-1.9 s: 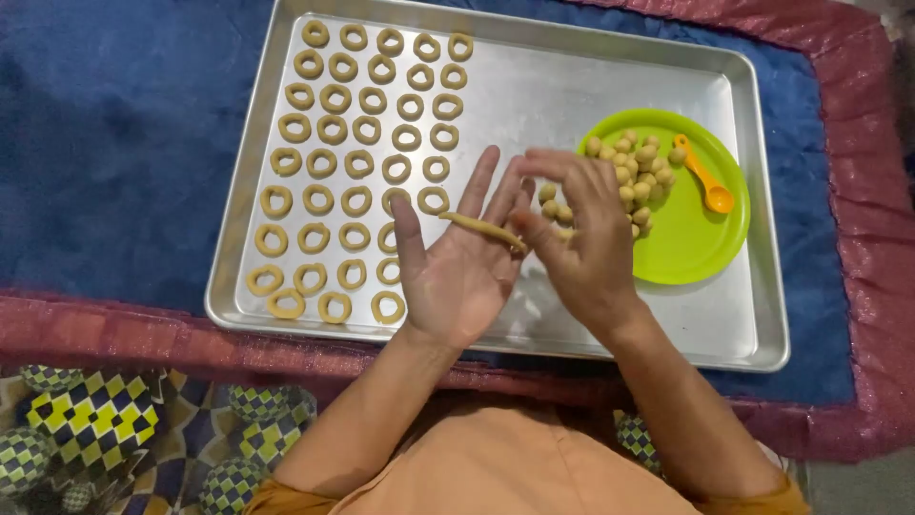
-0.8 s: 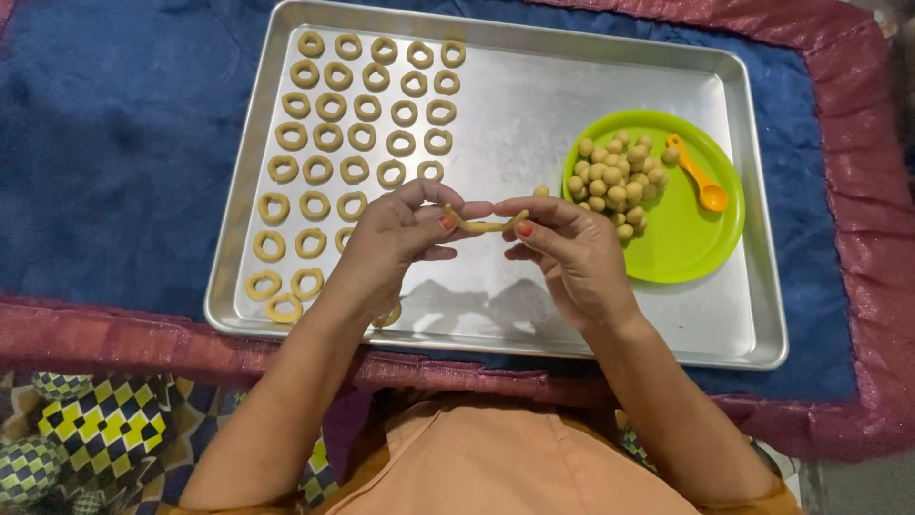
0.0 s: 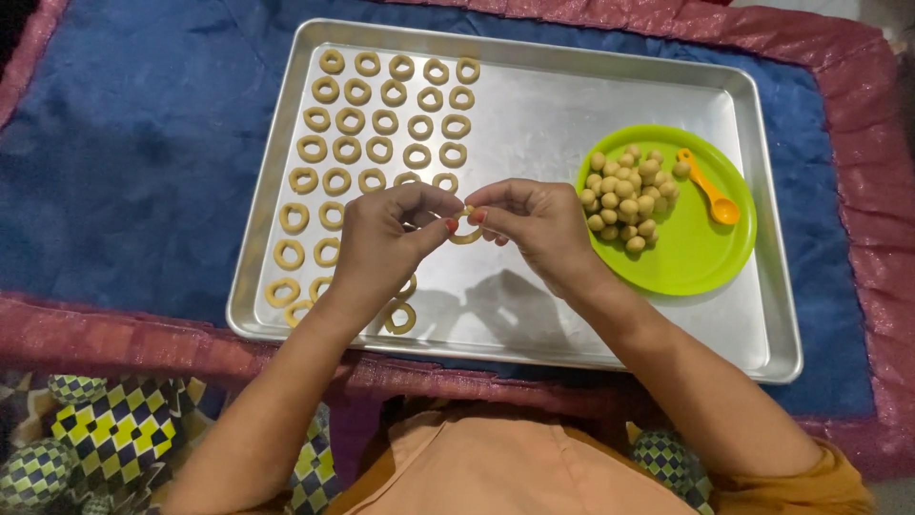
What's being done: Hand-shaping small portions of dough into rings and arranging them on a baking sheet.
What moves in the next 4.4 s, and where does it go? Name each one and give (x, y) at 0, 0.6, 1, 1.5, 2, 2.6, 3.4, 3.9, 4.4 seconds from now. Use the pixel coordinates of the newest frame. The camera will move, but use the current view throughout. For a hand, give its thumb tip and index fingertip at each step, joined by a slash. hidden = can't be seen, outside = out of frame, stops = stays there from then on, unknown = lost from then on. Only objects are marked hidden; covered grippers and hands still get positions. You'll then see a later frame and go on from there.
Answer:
dough piece shaped into a ring: (465, 227) (447, 241) (436, 251) stops
dough piece shaped into a ring: hidden hidden hidden hidden hidden (513, 232) (520, 228) (492, 248) hidden
left hand: (447, 227)/(455, 207) (440, 236)/(450, 217) (425, 237)/(433, 209) (419, 254)/(429, 249) (412, 220)/(435, 199) (421, 158)/(503, 112) (424, 185)/(523, 135) (441, 176)/(527, 133) (490, 195)/(580, 168)
right hand: (473, 215)/(471, 204) (455, 227)/(458, 218) (453, 239)/(455, 232) (454, 240)/(455, 231) (539, 195)/(552, 192) (495, 344)/(516, 217) (486, 319)/(517, 208) (478, 350)/(498, 229) (521, 245)/(543, 122)

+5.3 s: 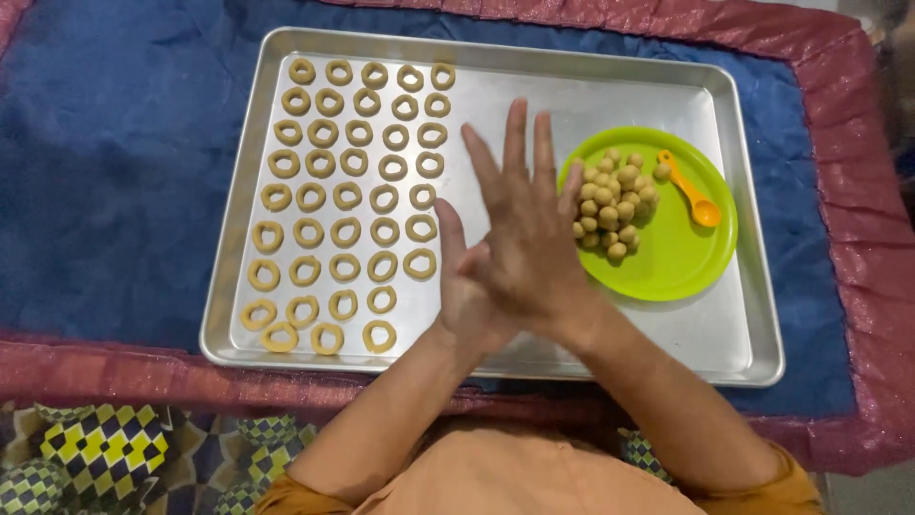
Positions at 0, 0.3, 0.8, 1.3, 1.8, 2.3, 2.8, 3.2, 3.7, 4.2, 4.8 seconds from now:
dough piece shaped into a ring: hidden hidden hidden (474, 273) (451, 293) (455, 295) (459, 297) (475, 287) (524, 260) (495, 236) (519, 234)
left hand: (433, 212)/(525, 187) (439, 223)/(530, 182) (428, 206)/(513, 162) (396, 204)/(481, 164) (396, 205)/(483, 169) (429, 213)/(521, 180) (395, 200)/(463, 142) (412, 201)/(479, 134) (451, 232)/(546, 201) (501, 242)/(507, 187) (476, 227)/(486, 202)
right hand: (452, 268)/(458, 146) (477, 253)/(490, 133) (492, 233)/(495, 125) (429, 280)/(467, 166) (444, 319)/(452, 180) (512, 151)/(494, 102) (461, 336)/(438, 197) (478, 304)/(458, 182) (549, 142)/(536, 86) (523, 252)/(527, 232) (545, 260)/(549, 238)

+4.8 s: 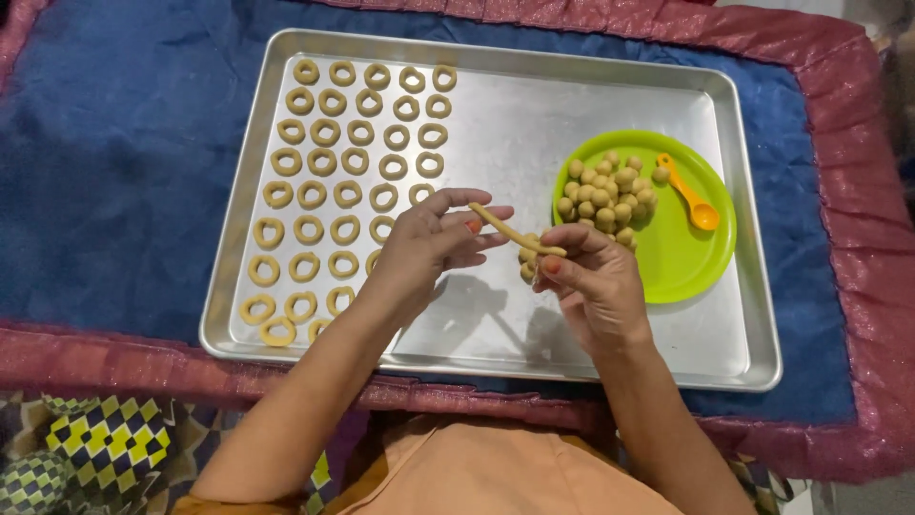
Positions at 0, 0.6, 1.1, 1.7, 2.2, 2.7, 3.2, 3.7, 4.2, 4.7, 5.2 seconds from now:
dough piece shaped into a ring: (515, 235) (498, 253) (491, 254) (467, 265) (422, 291) (422, 293) (426, 295) (409, 296) stops
left hand: (473, 227)/(484, 203) (491, 225)/(483, 213) (485, 252)/(487, 226) (459, 266)/(466, 240) (414, 289)/(422, 263) (400, 296)/(419, 299) (399, 290)/(421, 293) (402, 219)/(416, 193) (404, 170)/(499, 124) (412, 171)/(525, 132) (431, 187)/(492, 137)
right hand: (543, 261)/(547, 240) (516, 240)/(523, 218) (506, 239)/(508, 227) (471, 260)/(479, 248) (437, 286)/(440, 281) (439, 278)/(445, 281) (447, 276)/(451, 277) (540, 248)/(539, 243) (469, 353)/(469, 248) (463, 226)/(492, 115) (411, 336)/(428, 184)

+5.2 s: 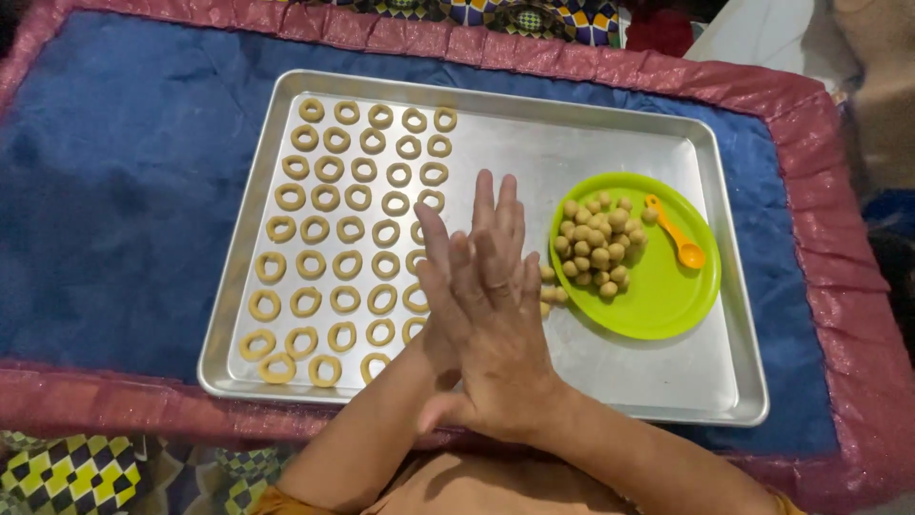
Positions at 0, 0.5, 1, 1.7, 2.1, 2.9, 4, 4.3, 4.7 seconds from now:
dough piece shaped into a ring: hidden hidden hidden hidden hidden hidden hidden (524, 273) (506, 247)
left hand: (443, 227)/(500, 180) (433, 238)/(507, 186) (440, 224)/(547, 195) (436, 222)/(524, 165) (437, 217)/(531, 173) (445, 216)/(524, 186) (437, 221)/(506, 186) (439, 218)/(547, 211) (464, 213)/(526, 188)
right hand: (428, 373)/(444, 225) (478, 322)/(494, 193) (497, 229)/(526, 132) (459, 261)/(482, 162) (464, 303)/(484, 186) (448, 287)/(471, 178) (432, 305)/(456, 201) (527, 172)/(540, 116) (506, 258)/(515, 240)

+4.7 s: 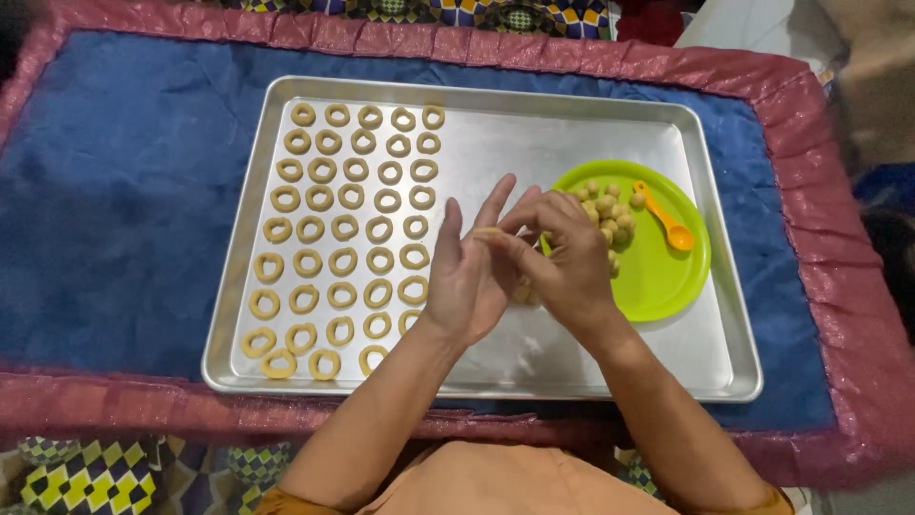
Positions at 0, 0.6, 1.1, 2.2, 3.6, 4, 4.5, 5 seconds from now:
dough piece shaped into a ring: (489, 233) (523, 217) (504, 249) (484, 267) (428, 357) (424, 356) (424, 360) (424, 365)
left hand: (444, 202)/(508, 175) (529, 223)/(521, 212) (491, 231)/(487, 214) (469, 260)/(487, 248) (410, 361)/(425, 323) (403, 358)/(419, 322) (412, 356)/(415, 317) (401, 307)/(376, 264)
right hand: (489, 244)/(497, 226) (524, 250)/(529, 225) (532, 262)/(526, 239) (489, 259)/(492, 250) (435, 340)/(437, 337) (468, 321)/(464, 316) (436, 350)/(436, 347) (503, 287)/(500, 275)

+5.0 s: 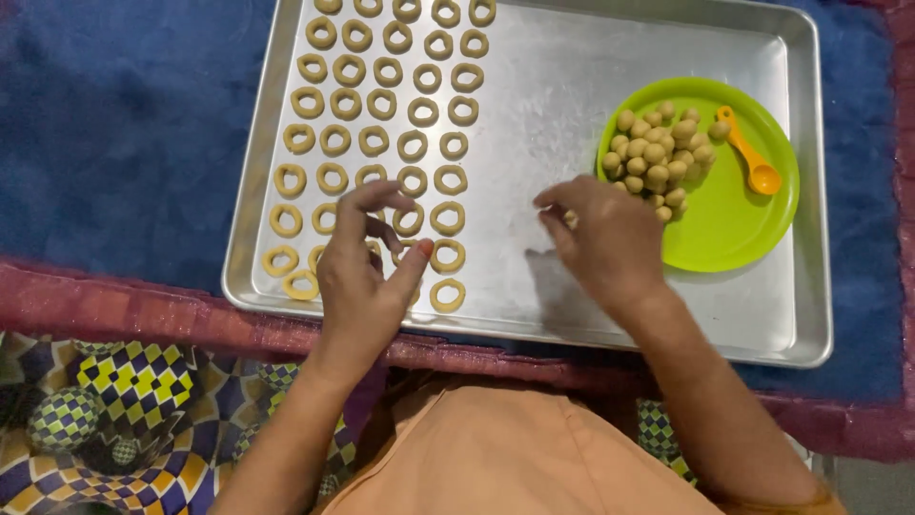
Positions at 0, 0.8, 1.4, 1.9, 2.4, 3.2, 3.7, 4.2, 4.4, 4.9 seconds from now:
small dough ball: hidden hidden (484, 153) (492, 158) (499, 165) stops
green plate of dough balls: (698, 175) (698, 175) (698, 175) (700, 125) (702, 141) (707, 162) (697, 192) (706, 251) stops
small cluster of dough balls: (581, 223) (581, 223) (581, 223) (581, 223) (581, 223) (545, 218) (540, 210) stops
left hand: (425, 240)/(399, 188) (507, 76)/(516, 58) (429, 66)/(505, 45) (443, 68)/(521, 49) (461, 79)/(533, 68) (474, 82)/(534, 65) (475, 85)/(534, 65) (480, 88)/(535, 64) (478, 91)/(528, 71) (472, 88)/(519, 69)
right hand: (542, 225)/(539, 211) (560, 213)/(560, 184) (592, 241)/(560, 198) (616, 214)/(594, 149) (621, 43)/(634, 61) (563, 214)/(560, 205) (682, 286)/(681, 287) (592, 259)/(599, 238) (589, 243)/(580, 236) (569, 176)/(568, 161)

